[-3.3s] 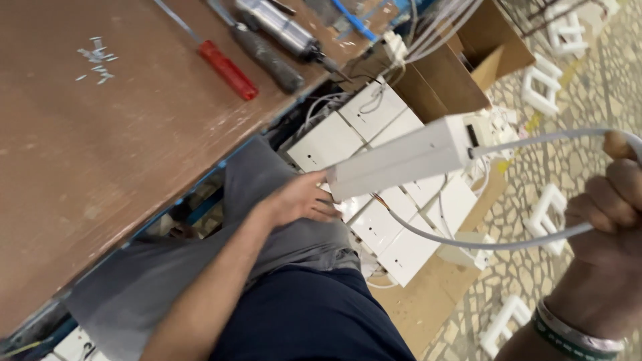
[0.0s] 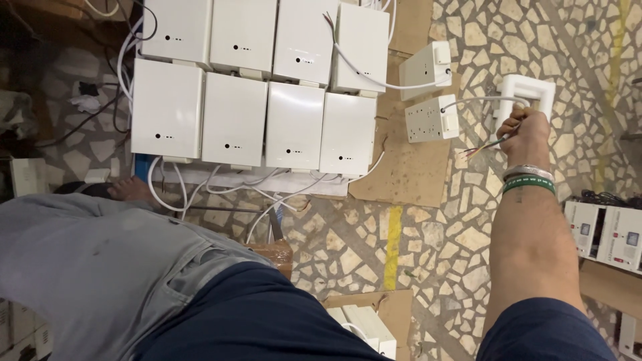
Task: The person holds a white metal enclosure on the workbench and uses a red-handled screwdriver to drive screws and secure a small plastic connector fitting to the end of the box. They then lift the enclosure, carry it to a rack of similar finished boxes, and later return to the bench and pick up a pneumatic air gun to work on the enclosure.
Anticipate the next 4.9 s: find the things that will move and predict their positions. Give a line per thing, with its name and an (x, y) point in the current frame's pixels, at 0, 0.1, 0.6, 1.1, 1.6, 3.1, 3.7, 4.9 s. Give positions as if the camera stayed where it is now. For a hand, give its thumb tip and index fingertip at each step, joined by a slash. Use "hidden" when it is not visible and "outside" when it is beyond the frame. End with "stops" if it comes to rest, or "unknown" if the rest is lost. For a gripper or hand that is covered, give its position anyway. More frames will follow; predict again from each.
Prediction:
white metal enclosure with cable: (431, 119) (433, 119) (413, 151) (413, 151) hidden hidden hidden hidden
right hand: (524, 112)/(515, 107) (519, 111)/(513, 111) (543, 59)/(540, 54) (415, 6)/(411, 2) outside outside outside unknown

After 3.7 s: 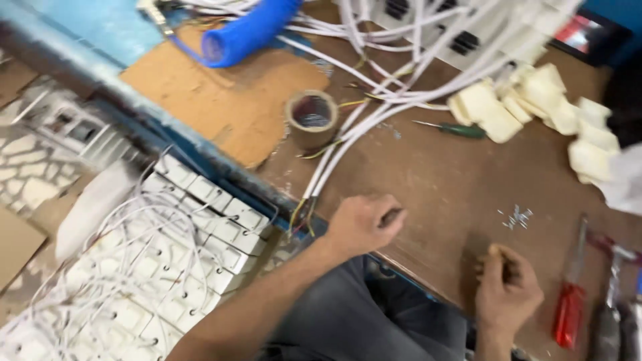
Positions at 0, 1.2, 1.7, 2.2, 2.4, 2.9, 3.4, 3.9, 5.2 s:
left hand: (403, 213)/(394, 211) (414, 214)/(399, 213) (407, 223)/(393, 218) (199, 168)/(202, 165) (117, 108)/(125, 111) unknown

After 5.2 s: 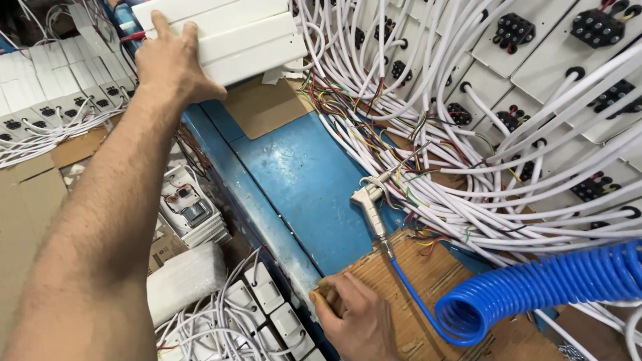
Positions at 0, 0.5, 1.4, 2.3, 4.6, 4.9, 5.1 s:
white metal enclosure with cable: (216, 12) (216, 12) (217, 26) (195, 40) hidden outside outside
white metal enclosure with holes: (236, 52) (245, 62) (252, 95) (252, 95) hidden hidden hidden
left hand: (216, 94)/(182, 26) (231, 106)/(200, 51) (217, 67)/(171, 20) (212, 61)/(189, 17) unknown

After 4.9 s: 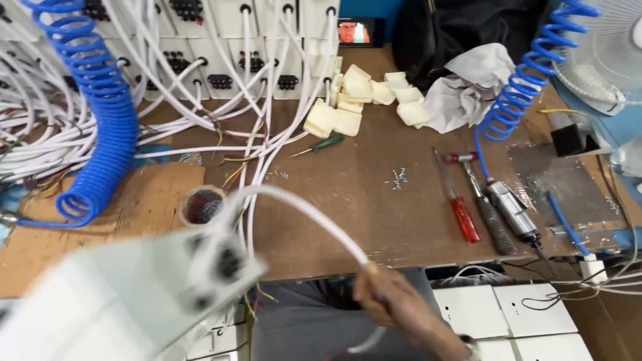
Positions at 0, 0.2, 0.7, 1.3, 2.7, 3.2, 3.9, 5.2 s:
white metal enclosure with cable: (130, 296) (303, 223) (334, 215) (344, 207) (352, 203) (352, 203) (352, 203) (362, 205)
red-headed mallet with black grip: (481, 201) (481, 201) (481, 201) (481, 201) (481, 201) (474, 195) (486, 192) (459, 262)
left hand: outside/(108, 279) (265, 276)/(252, 193) (351, 233)/(369, 183) (337, 229)/(356, 175) unknown
right hand: (373, 271)/(363, 297) (459, 287)/(444, 312) (469, 325)/(466, 337) (468, 347)/(458, 353) (440, 200)/(445, 197) (464, 203)/(476, 193) (487, 207)/(495, 196) (465, 253)/(440, 282)

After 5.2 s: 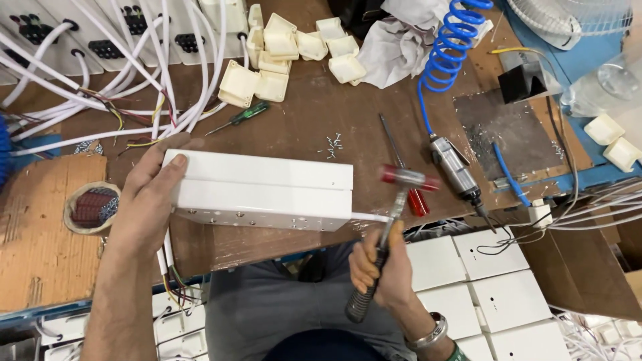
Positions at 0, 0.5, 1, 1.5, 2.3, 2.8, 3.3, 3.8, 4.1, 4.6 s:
white metal enclosure with cable: (261, 190) (257, 190) (248, 192) (250, 192) (248, 193) (238, 196) (239, 198) (242, 194) stops
red-headed mallet with black grip: (385, 239) (378, 238) (403, 200) (371, 128) (381, 124) (317, 117) (229, 113) (242, 124) (378, 123) (413, 137)
left hand: (180, 157)/(191, 141) (179, 161)/(186, 145) (273, 231)/(224, 154) (278, 233)/(227, 158) (280, 232)/(227, 161) (298, 230)/(247, 171) (302, 231)/(245, 162) (303, 231)/(249, 162) stops
right hand: (396, 224)/(370, 259) (393, 221)/(369, 255) (396, 204)/(401, 204) (372, 141)/(363, 121) (381, 151)/(372, 130) (321, 138)/(314, 108) (232, 140)/(212, 106) (253, 139)/(227, 104) (377, 144)/(365, 110) (412, 159)/(405, 131)

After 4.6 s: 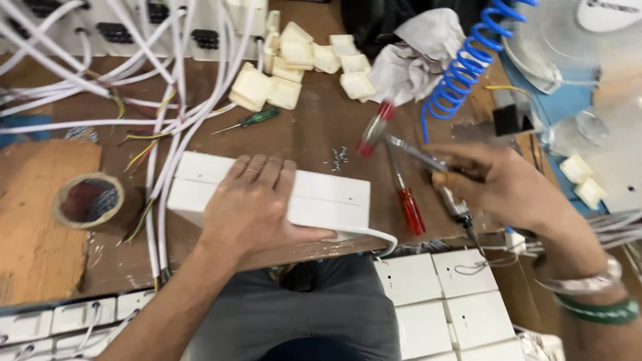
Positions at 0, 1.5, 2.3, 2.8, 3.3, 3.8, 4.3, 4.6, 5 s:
red-headed mallet with black grip: (441, 164) (428, 185) stops
silver pneumatic screwdriver: (453, 199) (453, 199) (453, 199) (453, 199) (452, 189) (462, 176) (513, 209) (519, 225) (511, 223)
small metal screw: hidden hidden hidden (376, 242) (353, 279) (350, 290) (366, 269) stops
left hand: (328, 240)/(283, 167) (333, 231)/(287, 165) (369, 247)/(365, 210) (373, 250)/(373, 240) (346, 280)/(345, 277) (345, 297)/(348, 287) (354, 276)/(361, 265) stops
right hand: (437, 184)/(430, 156) (347, 147)/(348, 151) (395, 225)/(387, 213) (387, 243)/(385, 228) (445, 198)/(468, 184) (455, 185)/(463, 181) (500, 211)/(472, 204) (495, 225)/(473, 223) (488, 225)/(465, 224)

